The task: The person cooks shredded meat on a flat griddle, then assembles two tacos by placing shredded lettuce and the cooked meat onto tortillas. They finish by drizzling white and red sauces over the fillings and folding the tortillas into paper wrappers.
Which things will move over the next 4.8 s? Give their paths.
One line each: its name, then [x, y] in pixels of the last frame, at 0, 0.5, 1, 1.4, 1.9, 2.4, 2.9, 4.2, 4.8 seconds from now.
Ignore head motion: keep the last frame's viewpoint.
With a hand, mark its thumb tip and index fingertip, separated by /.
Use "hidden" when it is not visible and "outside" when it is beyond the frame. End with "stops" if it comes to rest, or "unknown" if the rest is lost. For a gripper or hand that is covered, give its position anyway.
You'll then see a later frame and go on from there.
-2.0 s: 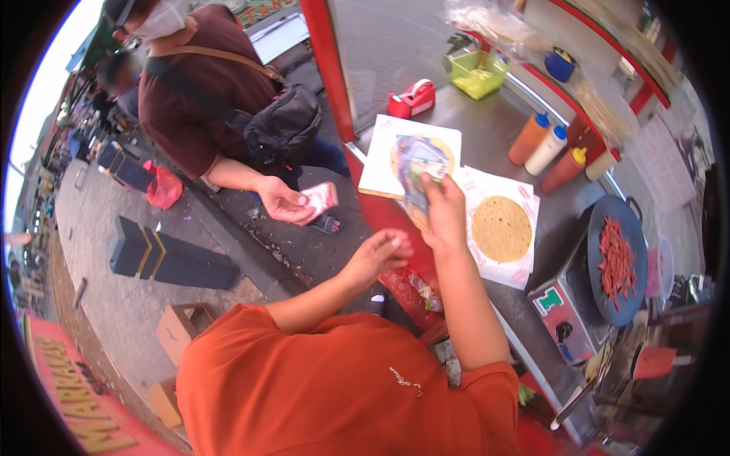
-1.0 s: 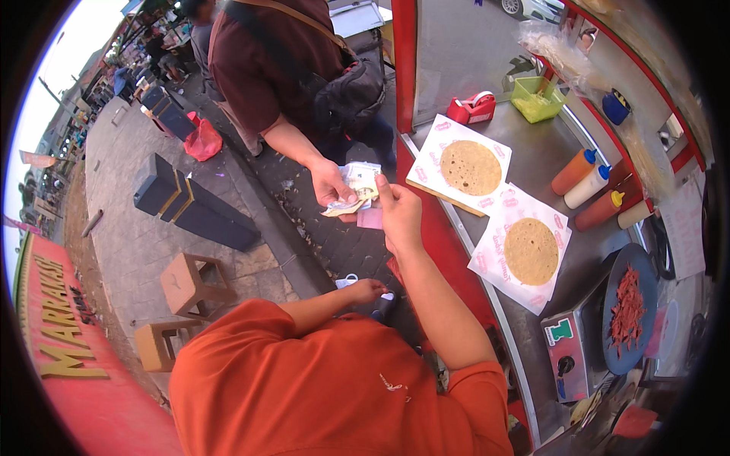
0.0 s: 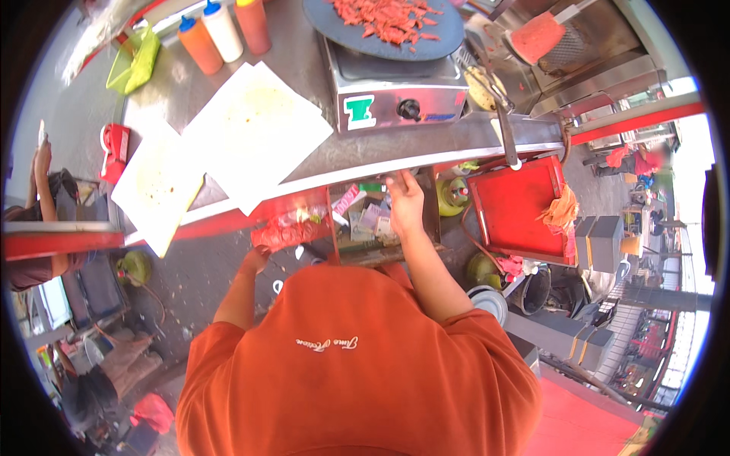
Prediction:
metal tongs: [484, 78] [484, 78] [494, 49] outside [439, 14] outside [460, 10] [453, 8] [419, 7]
shredded red meat: [386, 17] [386, 17] [386, 17] [386, 17] [385, 10] [377, 27] [376, 24] [382, 19] [370, 28]
left hand: [269, 254]/[268, 249] [283, 256]/[284, 257] [269, 289]/[270, 287] [281, 255]/[280, 252] [303, 273]/[305, 270] [275, 261]/[277, 263] [297, 277]/[291, 278] [263, 254]/[264, 246] [317, 278]/[315, 276]
right hand: [391, 179]/[398, 168] [502, 100]/[506, 92] [504, 67]/[506, 70] [428, 8]/[433, 8] [474, 34]/[466, 14] outside/[423, 5] [468, 6]/[470, 16] [466, 17]/[469, 10] [439, 11]/[433, 9]

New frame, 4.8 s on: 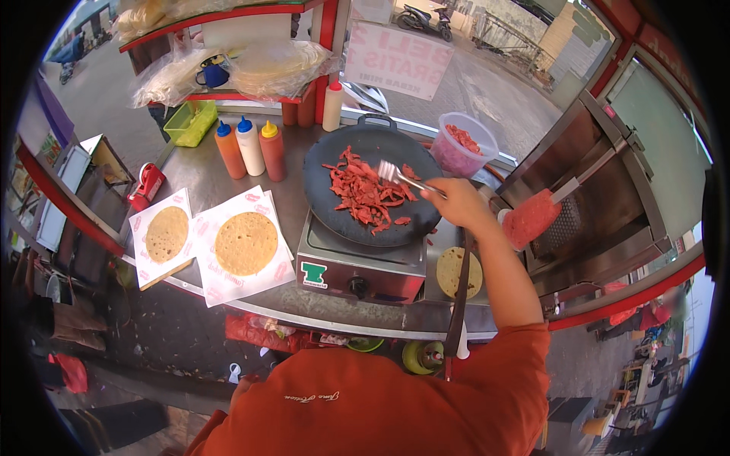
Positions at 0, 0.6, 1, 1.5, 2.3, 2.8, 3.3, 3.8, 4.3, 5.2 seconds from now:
metal tongs: [411, 181] [411, 185] [430, 196] [382, 197] [401, 204] [417, 215] [404, 216] [421, 207] [437, 212] [403, 219]
left hand: [264, 379]/[263, 377] [249, 351]/[250, 350] [227, 361]/[227, 359] [222, 326]/[225, 326] [220, 354]/[222, 353] [250, 356]/[252, 353] [235, 355]/[237, 349] [235, 353]/[237, 350] [237, 350]/[240, 349] [239, 364]/[240, 359]
right hand: [427, 189]/[426, 184] [420, 194]/[426, 189] [441, 209]/[451, 205] [387, 213]/[402, 205] [406, 223]/[417, 213] [427, 235]/[436, 221] [418, 241]/[424, 225] [427, 229]/[434, 220] [434, 237]/[445, 223] [416, 232]/[422, 215]

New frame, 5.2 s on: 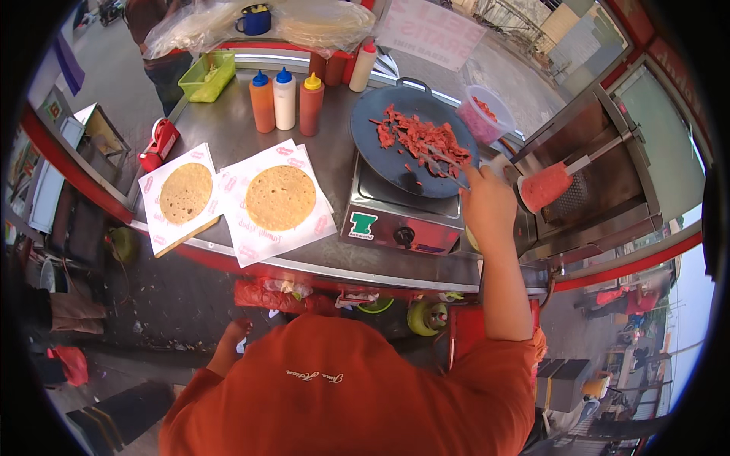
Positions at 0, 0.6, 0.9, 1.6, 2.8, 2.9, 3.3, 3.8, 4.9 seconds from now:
metal tongs: [447, 171] [409, 158] [422, 128] [453, 150] [459, 141] [455, 134] [439, 128] [443, 158] [448, 148]
shredded red meat: [422, 139] [421, 133] [423, 139] [418, 134] [407, 134] [407, 134] [410, 135] stops
left hand: [252, 328]/[253, 323] [237, 323]/[238, 317] [242, 314]/[243, 312] [231, 316]/[232, 313] [260, 310]/[261, 308] [264, 309]/[264, 307] [260, 309]/[263, 310] [234, 312]/[236, 314] [249, 305]/[249, 305]
right hand: [460, 183]/[464, 169] [437, 175]/[435, 158] [438, 144]/[439, 144] [457, 163]/[464, 162] [467, 154]/[469, 152] [458, 148]/[464, 147] [451, 157]/[453, 141] [454, 173]/[463, 164] [452, 164]/[460, 155]

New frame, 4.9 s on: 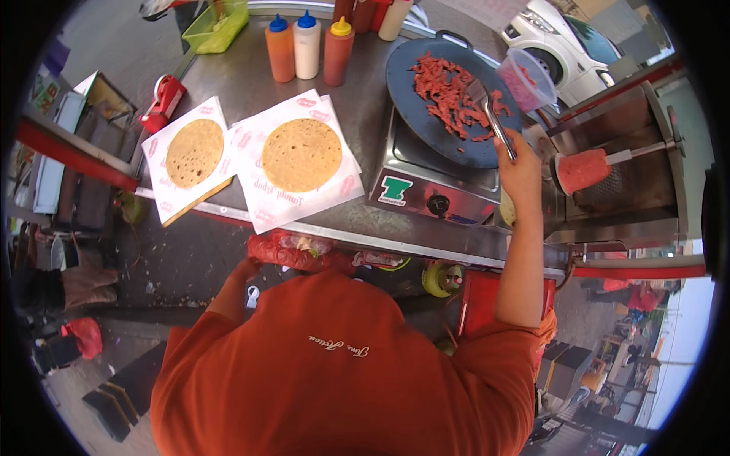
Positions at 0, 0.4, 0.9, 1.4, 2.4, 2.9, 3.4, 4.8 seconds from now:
metal tongs: [493, 119] [445, 193] [524, 212] [560, 222] [523, 184] [515, 128] [496, 152] [175, 303]
long dark knife: [503, 251] [503, 251] [530, 234] hidden hidden hidden [573, 207] hidden
left hand: [263, 265]/[263, 265] [279, 275]/[282, 271] [296, 282]/[300, 280] [280, 148]/[274, 175] outside [154, 179]/[144, 157] [304, 217]/[310, 225] [161, 251]/[187, 218]
right hand: [496, 137]/[504, 128] [451, 222]/[467, 204] [510, 240]/[518, 244] [546, 237]/[554, 240] [525, 210]/[511, 221] [521, 158]/[531, 143] [489, 202]/[498, 175] [209, 276]/[196, 270]

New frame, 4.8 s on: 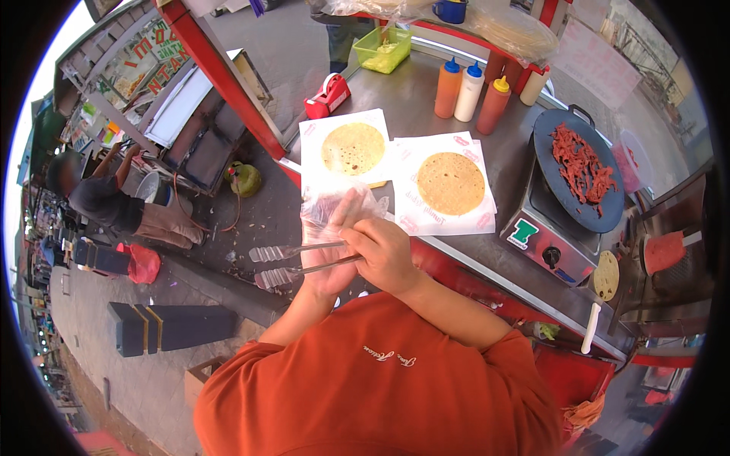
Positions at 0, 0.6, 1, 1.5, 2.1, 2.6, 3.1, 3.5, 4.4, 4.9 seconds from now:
metal tongs: [306, 260] [316, 292] [280, 284] [367, 157] [382, 162] [376, 161] [381, 154] [355, 156] [364, 164] [370, 157]
left hand: [308, 213]/[347, 195] [287, 214]/[314, 184] [250, 198]/[283, 161] [318, 160]/[312, 151] [354, 178]/[333, 153] [348, 179]/[326, 151] [349, 182]/[327, 153] [342, 180]/[327, 154] stops
right hand: [351, 250]/[345, 238] [347, 267]/[341, 264] [316, 263]/[316, 260] [369, 191]/[373, 177] [388, 183]/[390, 171] [383, 185]/[384, 173] [388, 175]/[392, 160] [365, 174]/[365, 162] [373, 183]/[375, 169] [375, 181]/[378, 166]

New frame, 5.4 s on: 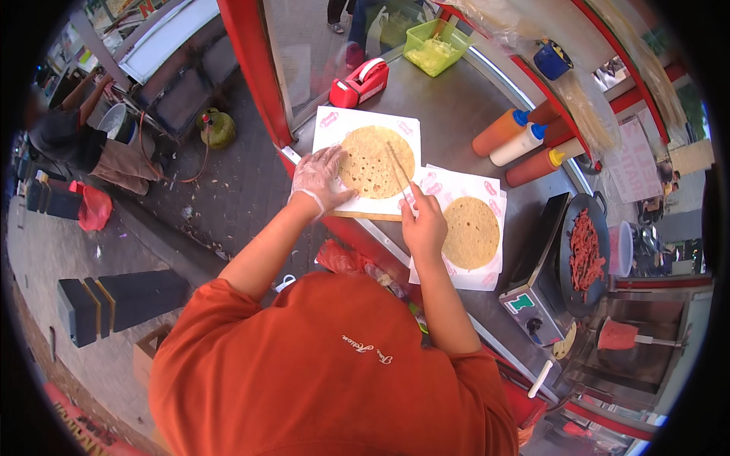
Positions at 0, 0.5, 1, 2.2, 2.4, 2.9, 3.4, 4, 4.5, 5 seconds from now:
metal tongs: [403, 180] [400, 171] [380, 177] [364, 192] [436, 205] [423, 166] [419, 172] [400, 193] [458, 236] [598, 292]
shredded red meat: [585, 252] [585, 252] [585, 252] [585, 252] [585, 252] [585, 252] [585, 252] [585, 252] [585, 252] [571, 241]
round tortilla: [376, 162] [376, 162] [376, 162] [376, 162] [376, 162] [389, 125] [397, 144] [374, 156] [375, 162] [434, 194]
left hand: [352, 194]/[343, 152] [352, 193]/[340, 147] [353, 193]/[335, 143] [352, 194]/[336, 144] [352, 194]/[334, 144] [329, 142]/[331, 132] [359, 157]/[375, 142] [292, 184]/[310, 188] [384, 184]/[385, 165] [468, 362]/[468, 360]
right hand: [396, 209]/[401, 191] [397, 203]/[403, 185] [385, 201]/[387, 182] [393, 210]/[398, 190] [434, 223]/[428, 229] [432, 195]/[438, 177] [422, 192]/[421, 184] [408, 211]/[400, 211] [455, 268]/[462, 254] [604, 300]/[595, 306]

